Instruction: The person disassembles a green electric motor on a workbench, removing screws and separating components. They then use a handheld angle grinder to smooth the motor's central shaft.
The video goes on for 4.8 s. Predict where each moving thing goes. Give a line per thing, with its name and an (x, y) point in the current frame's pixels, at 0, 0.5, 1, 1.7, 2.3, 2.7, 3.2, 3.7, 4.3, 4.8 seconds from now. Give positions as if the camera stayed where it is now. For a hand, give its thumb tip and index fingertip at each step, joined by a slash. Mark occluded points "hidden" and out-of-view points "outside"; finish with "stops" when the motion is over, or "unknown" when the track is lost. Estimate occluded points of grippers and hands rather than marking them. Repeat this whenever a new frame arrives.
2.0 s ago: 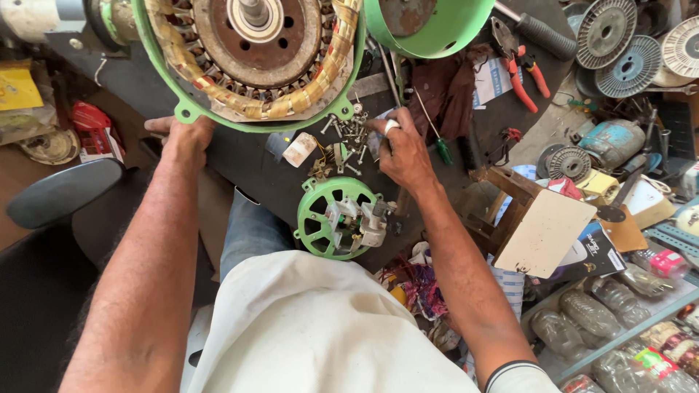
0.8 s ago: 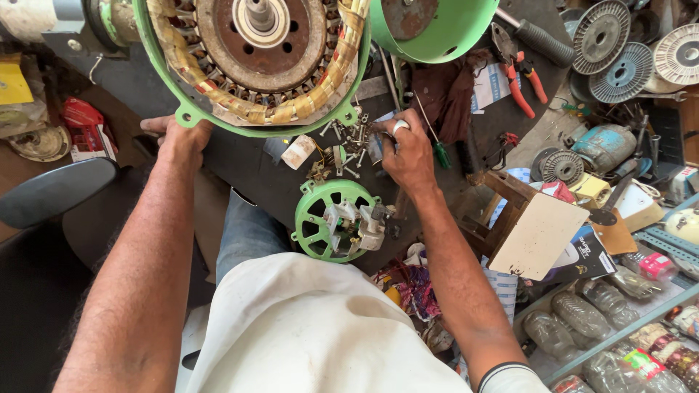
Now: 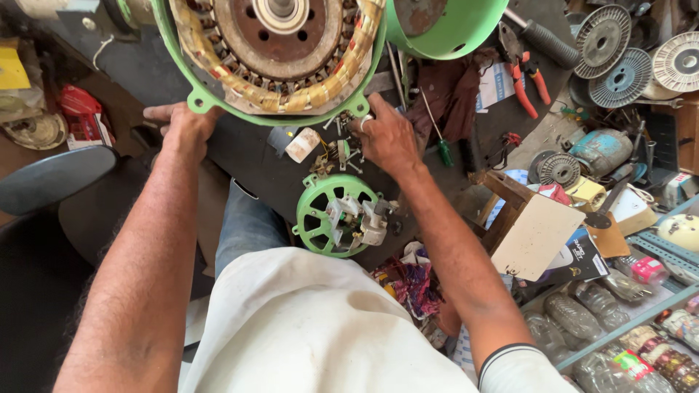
left hand: (206, 106)/(142, 120) (200, 102)/(154, 118) (152, 117)/(145, 125) (154, 119)/(145, 126) (156, 120)/(143, 126) (158, 121)/(143, 125) (157, 118)/(151, 126) (136, 116)/(131, 126) (144, 115)/(145, 123) (144, 110)/(139, 119)
right hand: (359, 134)/(350, 127) (369, 120)/(372, 113) (364, 138)/(363, 128) (385, 131)/(375, 116) (391, 139)/(381, 123) (377, 139)/(372, 122) (369, 118)/(368, 108) (375, 110)/(375, 110) (385, 100)/(383, 91) (367, 130)/(365, 122)

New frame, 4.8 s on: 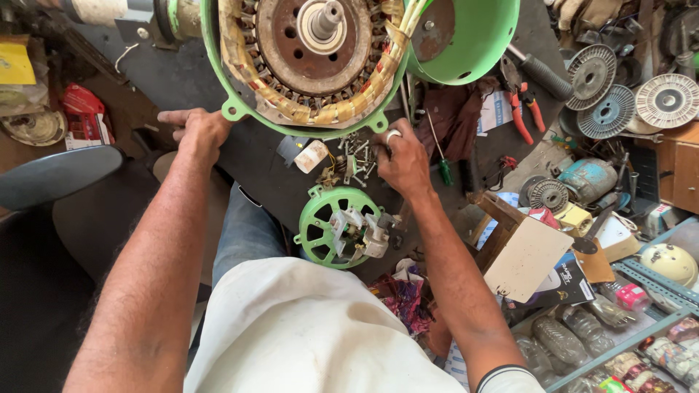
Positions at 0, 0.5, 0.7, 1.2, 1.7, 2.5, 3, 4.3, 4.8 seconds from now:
green-handled screwdriver: (439, 150) (439, 150) (439, 150) (439, 150) (439, 150) (439, 150) (439, 150) (451, 248) (397, 247)
green slotted motor end cover with brush holder: (340, 227) (340, 227) (340, 227) (340, 227) (349, 230) stops
left hand: (156, 117)/(151, 126) (227, 115)/(202, 125) (239, 101)/(180, 126) (242, 139)/(173, 130) (337, 235)/(350, 206) stops
right hand: (375, 146)/(373, 139) (363, 150)/(363, 140) (369, 147)/(368, 139) (373, 199)/(368, 193) (370, 204)/(361, 201) (367, 204)/(361, 198) (366, 199)/(355, 196) (450, 255)/(472, 240) (396, 247)/(412, 233)

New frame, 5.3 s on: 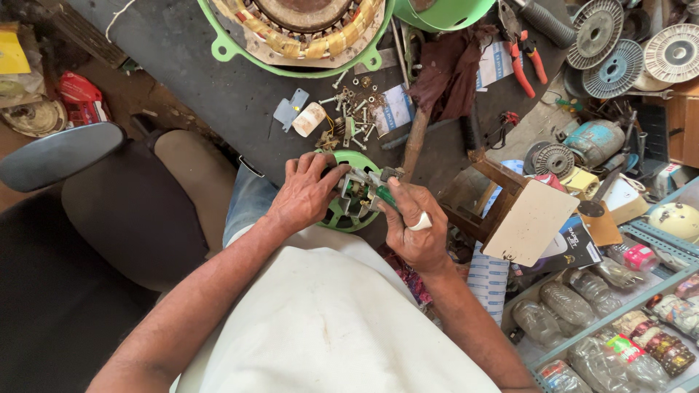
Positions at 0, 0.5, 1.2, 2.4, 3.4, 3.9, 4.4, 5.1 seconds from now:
green-handled screwdriver: (378, 190) (380, 191) (378, 192) (465, 140) (450, 90) stops
left hand: (335, 194)/(347, 166) (334, 196)/(349, 168) (336, 195)/(352, 168) (340, 197)/(358, 173) (340, 200)/(358, 185) (336, 201)/(353, 187) (335, 195)/(346, 176) (341, 182)/(346, 153)
right hand: (380, 201)/(390, 180) (376, 201)/(393, 179) (379, 207)/(390, 187) (480, 151)/(504, 148) (374, 168)/(362, 161) (366, 172)/(360, 164) (363, 165)/(362, 159) (385, 167)/(388, 156)

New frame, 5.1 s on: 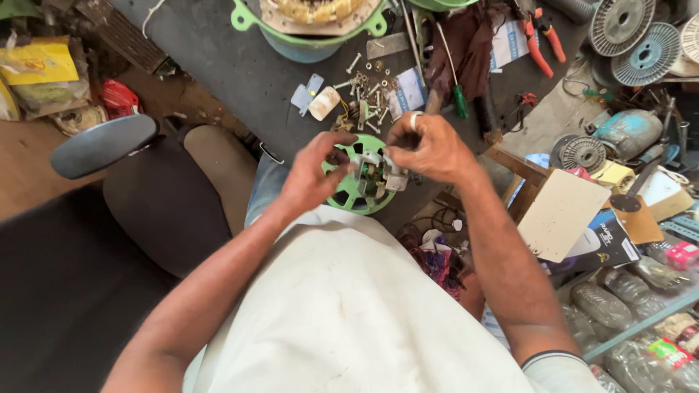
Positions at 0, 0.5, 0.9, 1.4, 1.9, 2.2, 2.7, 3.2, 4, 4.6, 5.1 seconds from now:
left hand: (351, 169)/(354, 141) (333, 164)/(333, 154) (347, 186)/(349, 180) (353, 181)/(354, 174) (346, 188)/(355, 177) (345, 189)/(356, 175) (356, 190)/(357, 174) (353, 176)/(352, 169) (376, 90)/(378, 84) (209, 96)/(175, 107) (252, 68)/(242, 86)
right hand: (391, 152)/(395, 143) (370, 203)/(373, 151) (390, 203)/(385, 158) (393, 200)/(393, 160) (396, 204)/(396, 162) (395, 203)/(393, 161) (394, 203)/(394, 162) (395, 203)/(392, 163) (399, 193)/(420, 133) (416, 119)/(419, 103) (378, 137)/(374, 112)

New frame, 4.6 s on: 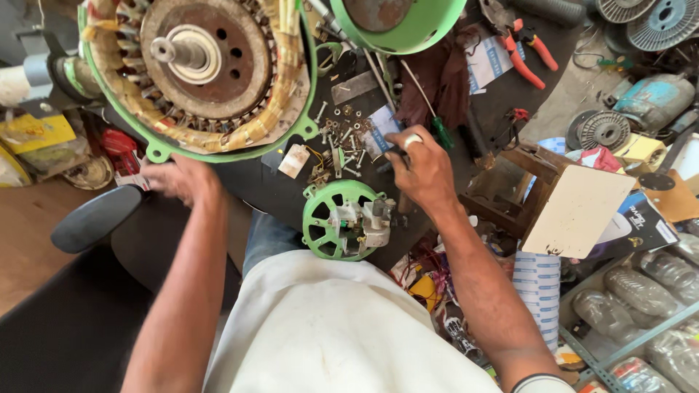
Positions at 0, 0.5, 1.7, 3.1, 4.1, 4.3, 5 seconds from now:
green-handled screwdriver: (431, 111) (431, 111) (431, 111) (431, 111) (431, 111) (431, 111) (462, 183)
left hand: (177, 152)/(147, 169) (216, 110)/(212, 125) (162, 133)/(154, 158) (330, 240)/(332, 213) (327, 239)/(331, 214) (328, 239)/(331, 213) (327, 237)/(337, 208)
right hand: (390, 155)/(390, 138) (352, 178)/(343, 154) (342, 154)/(342, 138) (350, 197)/(327, 178) (347, 198)/(320, 169) (377, 156)/(364, 133) (480, 215)/(497, 201)

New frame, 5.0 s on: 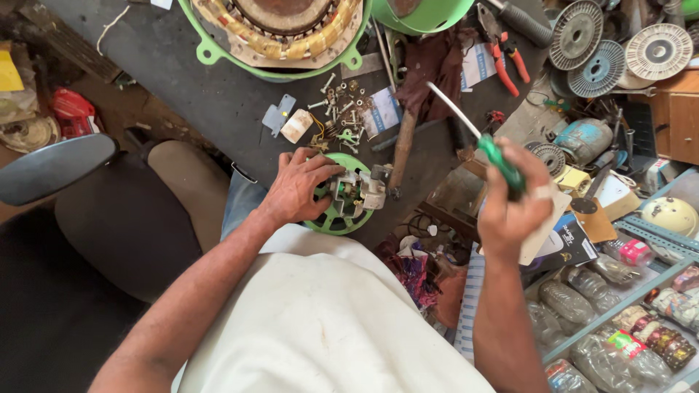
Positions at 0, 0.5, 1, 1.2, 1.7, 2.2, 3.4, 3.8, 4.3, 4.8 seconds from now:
green-handled screwdriver: (479, 136) (374, 192) (367, 189) (361, 186) (351, 184) (365, 189) (371, 184) (361, 174) (369, 177) hidden
right hand: (490, 168)/(508, 154) (389, 211)/(384, 201) (379, 214)/(373, 197) (377, 209)/(367, 191) (361, 207)/(349, 186) (368, 198)/(371, 171) (369, 191)/(381, 166) (368, 203)/(369, 176) (369, 202)/(364, 182) (360, 211)/(350, 199)

